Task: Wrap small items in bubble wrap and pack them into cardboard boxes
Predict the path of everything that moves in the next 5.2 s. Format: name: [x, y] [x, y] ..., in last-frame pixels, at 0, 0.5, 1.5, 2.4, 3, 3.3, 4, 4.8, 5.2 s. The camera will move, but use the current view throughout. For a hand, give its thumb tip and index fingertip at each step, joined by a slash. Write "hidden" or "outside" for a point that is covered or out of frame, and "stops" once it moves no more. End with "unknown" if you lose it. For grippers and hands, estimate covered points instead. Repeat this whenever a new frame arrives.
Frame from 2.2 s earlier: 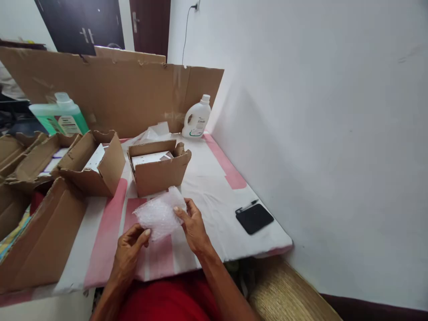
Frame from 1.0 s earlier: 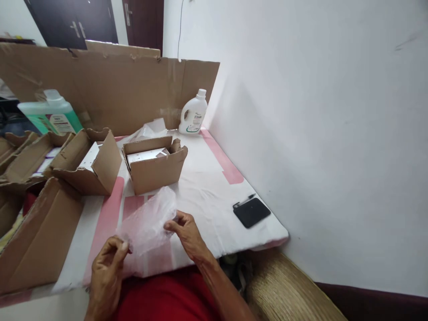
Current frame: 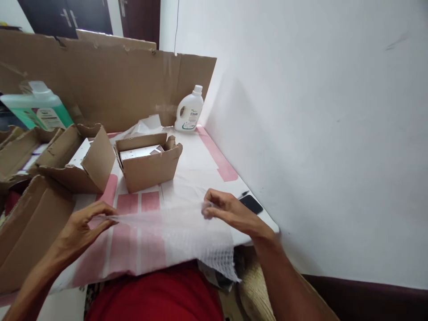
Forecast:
clear bubble wrap sheet: [179, 228] [148, 212] [153, 221] [147, 218] [148, 216] [150, 220] [143, 245] [137, 232] [138, 233]
left hand: [117, 221]/[114, 218] [82, 234]/[86, 219] [162, 240]/[164, 233] [123, 218]/[112, 204] [124, 212]/[119, 198] [128, 251]/[123, 220] [80, 274]/[91, 258] [88, 249]/[85, 248] [90, 242]/[79, 233]
right hand: [204, 212]/[209, 211] [181, 197]/[185, 198] [181, 187]/[184, 185] [174, 204]/[180, 188] [176, 203]/[182, 189] [178, 246]/[182, 211] [195, 255]/[188, 237] [193, 231]/[193, 235] [192, 226]/[193, 230]

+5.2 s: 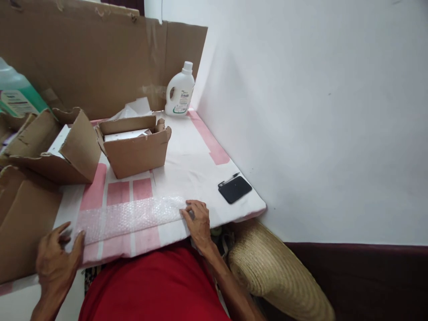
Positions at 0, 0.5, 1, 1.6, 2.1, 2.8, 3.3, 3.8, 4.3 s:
clear bubble wrap sheet: [131, 218] [134, 215] [136, 212] [142, 206] [157, 197] [163, 195] [162, 195] [174, 198] [176, 195]
left hand: [81, 232]/[69, 224] [114, 240]/[109, 217] [95, 244]/[99, 229] [104, 256]/[114, 246] [142, 207]/[134, 189] [161, 226]/[170, 212] [154, 222]/[165, 210] [164, 204]/[172, 200] [169, 188]/[173, 176]
right hand: [185, 208]/[186, 212] [120, 249]/[128, 214] [167, 219]/[172, 194] [123, 249]/[126, 236] [163, 200]/[163, 209] [170, 193]/[173, 195] [165, 188]/[167, 173] [174, 222]/[172, 211] [178, 201]/[179, 203]

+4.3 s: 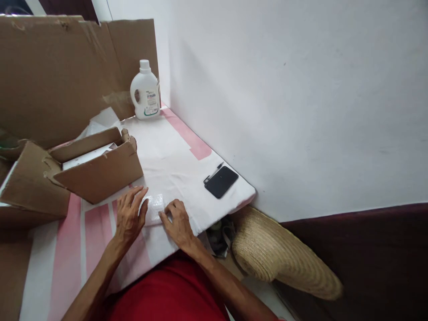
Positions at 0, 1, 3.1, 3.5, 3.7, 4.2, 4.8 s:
clear bubble wrap sheet: [154, 210] [165, 213] [182, 105] stops
small open cardboard box with white items: [99, 168] [99, 168] [113, 167] [143, 141] [172, 126] [179, 112] [176, 115]
left hand: [147, 204]/[149, 190] [143, 221]/[154, 209] [103, 192]/[98, 184] [136, 150]/[130, 142] [157, 128]/[153, 122] [174, 122]/[168, 116] [149, 162]/[147, 155]
right hand: [162, 213]/[163, 216] [162, 218]/[150, 213] [142, 169]/[144, 154] [165, 149]/[168, 142] [186, 139]/[189, 134] [182, 131]/[190, 125] [166, 140]/[173, 139]

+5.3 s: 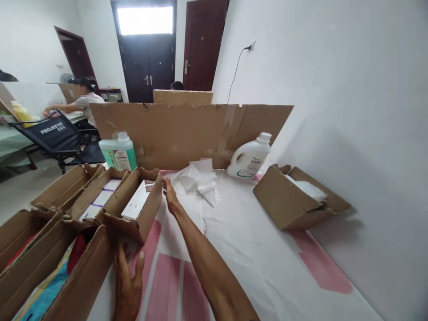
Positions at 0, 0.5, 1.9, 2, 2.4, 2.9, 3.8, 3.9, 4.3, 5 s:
small open cardboard box with white items: [136, 204] [182, 224] [192, 232] stops
clear bubble wrap sheet: hidden hidden [353, 265] [392, 313] hidden outside outside outside outside [176, 320]
left hand: [141, 252]/[121, 239] [167, 242]/[152, 228] [176, 258]/[155, 233] [185, 278]/[152, 242] outside outside unknown
right hand: [167, 177]/[158, 179] [227, 231]/[214, 232] [398, 259]/[373, 265] outside/[427, 313] unknown

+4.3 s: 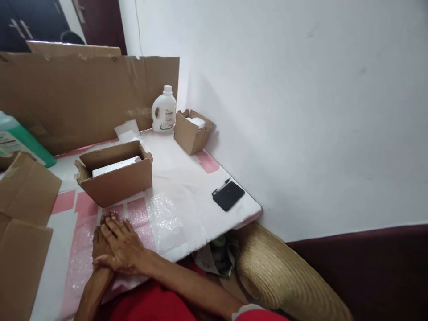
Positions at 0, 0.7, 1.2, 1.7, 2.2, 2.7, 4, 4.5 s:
clear bubble wrap sheet: [134, 234] [129, 236] [131, 243] [132, 256] [128, 235] [129, 236] [133, 230] [149, 225]
left hand: [127, 231]/[120, 215] [99, 234]/[83, 225] [108, 297]/[103, 261] [66, 299]/[76, 281] [78, 264]/[76, 263] [81, 266]/[67, 253] [102, 266]/[109, 260] [126, 221]/[141, 215]
right hand: [91, 261]/[101, 223] [152, 207]/[161, 190] [177, 263]/[169, 224] [186, 248]/[176, 235] [176, 221]/[178, 224] [169, 221]/[176, 213] [163, 231]/[158, 201] [154, 245]/[152, 248]

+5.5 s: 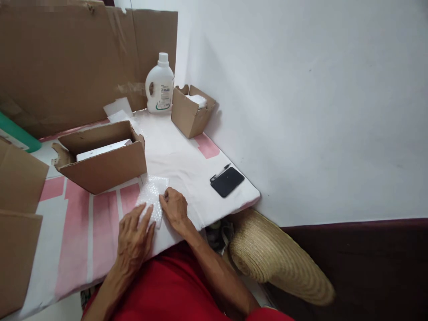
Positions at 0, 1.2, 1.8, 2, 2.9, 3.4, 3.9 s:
clear bubble wrap sheet: [151, 202] [163, 197] [159, 196] [160, 192] [165, 175] [97, 152] [107, 145]
left hand: [152, 223]/[151, 206] [158, 190]/[164, 186] [155, 200]/[158, 186] [158, 208]/[160, 191] [133, 198]/[124, 178] [97, 189]/[92, 172] [104, 153]/[108, 139]
right hand: [162, 196]/[163, 197] [172, 193]/[163, 188] [158, 212]/[156, 191] [155, 217]/[155, 188] [170, 178]/[165, 177] [108, 160]/[107, 158] [109, 151]/[102, 142]

